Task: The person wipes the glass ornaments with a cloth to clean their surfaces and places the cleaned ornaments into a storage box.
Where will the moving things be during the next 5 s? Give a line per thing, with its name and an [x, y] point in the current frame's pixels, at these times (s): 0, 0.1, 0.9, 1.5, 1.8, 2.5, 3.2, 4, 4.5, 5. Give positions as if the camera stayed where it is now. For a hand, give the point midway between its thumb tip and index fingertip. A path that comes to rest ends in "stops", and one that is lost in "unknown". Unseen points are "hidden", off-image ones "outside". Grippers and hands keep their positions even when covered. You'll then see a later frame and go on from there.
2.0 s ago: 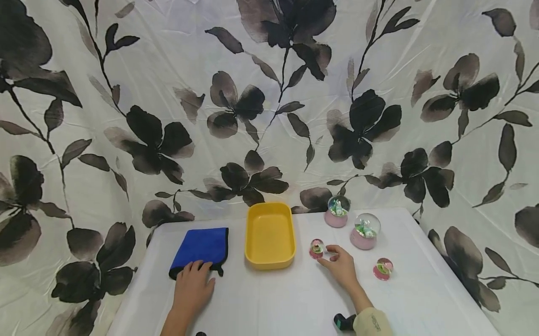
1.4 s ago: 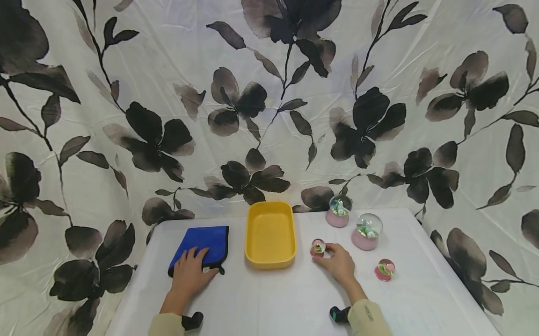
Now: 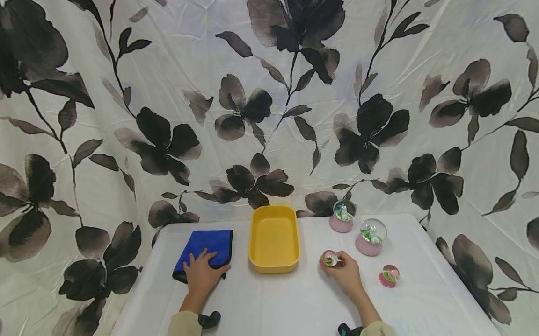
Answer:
blue cloth with black trim: [205, 252] [205, 251] [206, 251] [205, 248] [213, 253] [216, 258] [215, 262] [216, 262] [217, 260] [219, 257]
small glass globe with pink base: [329, 259] [328, 261] [325, 271] [327, 275] [324, 273] [325, 278] [324, 279] [326, 284] [321, 283] [321, 282]
left hand: [216, 257] [216, 257] [216, 265] [208, 253] [200, 240] [219, 256] [213, 257] [209, 284] [211, 268] [203, 245]
right hand: [318, 262] [317, 263] [313, 273] [315, 276] [312, 276] [313, 281] [312, 282] [314, 286] [309, 285] [308, 285]

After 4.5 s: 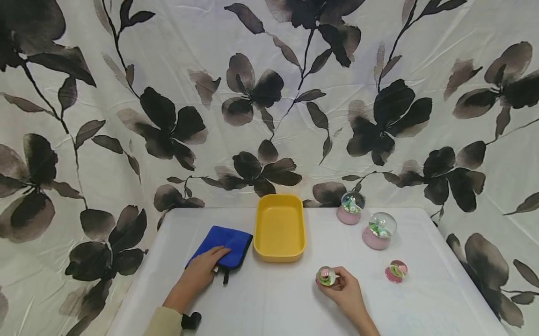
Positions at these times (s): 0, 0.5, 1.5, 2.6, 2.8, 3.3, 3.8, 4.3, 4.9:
blue cloth with black trim: [221, 248] [224, 245] [253, 247] [284, 251] [285, 254] [290, 262] [287, 267] [294, 268] [290, 270]
small glass globe with pink base: [326, 276] [326, 276] [311, 264] [305, 257] [304, 258] [310, 261] [300, 263] [309, 269] [303, 267]
left hand: [216, 255] [208, 233] [233, 232] [268, 241] [275, 243] [283, 246] [272, 244] [283, 248] [274, 248]
right hand: [314, 278] [313, 278] [300, 264] [296, 260] [295, 259] [294, 260] [291, 264] [294, 269] [295, 266]

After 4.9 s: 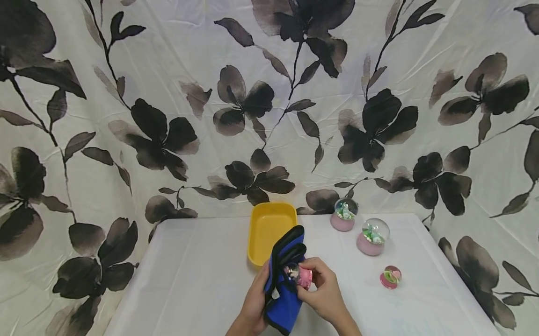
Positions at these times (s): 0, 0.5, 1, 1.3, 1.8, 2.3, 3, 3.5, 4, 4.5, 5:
blue cloth with black trim: [284, 279] [286, 281] [282, 281] [281, 282] [280, 283] [280, 278] [276, 281] [273, 273] [278, 279] [276, 277] [274, 274]
small glass globe with pink base: [297, 275] [304, 276] [299, 278] [297, 274] [294, 272] [296, 271] [291, 271] [288, 267] [294, 269] [293, 267] [289, 269]
left hand: [268, 256] [281, 264] [277, 267] [278, 271] [278, 270] [276, 268] [273, 270] [267, 261] [274, 271] [272, 267] [270, 264]
right hand: [289, 274] [292, 276] [293, 277] [292, 273] [288, 275] [289, 271] [282, 270] [281, 265] [283, 269] stops

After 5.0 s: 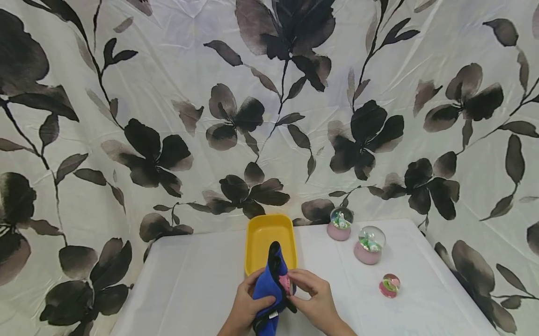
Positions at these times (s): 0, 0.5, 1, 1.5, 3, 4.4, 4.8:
left hand: [266, 278] [268, 279] [268, 283] [268, 283] [271, 285] stops
right hand: [279, 283] [277, 282] [276, 285] [276, 286] [279, 292] stops

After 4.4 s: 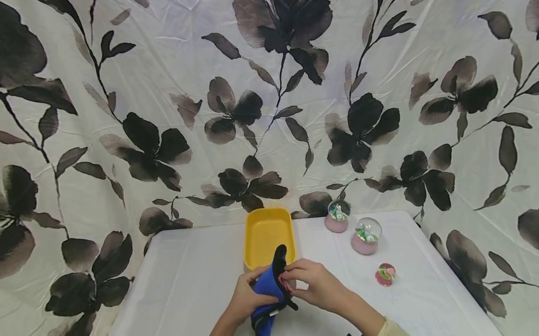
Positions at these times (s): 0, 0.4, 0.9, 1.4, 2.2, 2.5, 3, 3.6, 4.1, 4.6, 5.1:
small glass globe with pink base: [285, 282] [281, 281] [287, 285] [292, 277] [306, 269] [304, 273] [297, 276] [290, 282] stops
right hand: [277, 284] [279, 285] [283, 281] [291, 276] [295, 263] [291, 269] [284, 273] [280, 282] [277, 280] [278, 282] [279, 283]

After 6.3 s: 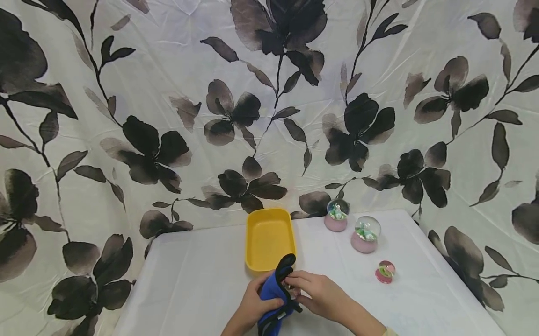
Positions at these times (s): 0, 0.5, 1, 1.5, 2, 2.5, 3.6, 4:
small glass globe with pink base: [291, 289] [287, 288] [285, 288] [287, 287] [287, 288] [286, 285] [289, 247] [278, 233]
left hand: [275, 281] [271, 281] [270, 281] [269, 280] [271, 282] [271, 282] [263, 284] [263, 284]
right hand: [282, 287] [279, 284] [279, 286] [278, 285] [279, 283] [278, 281] [282, 239] [271, 226]

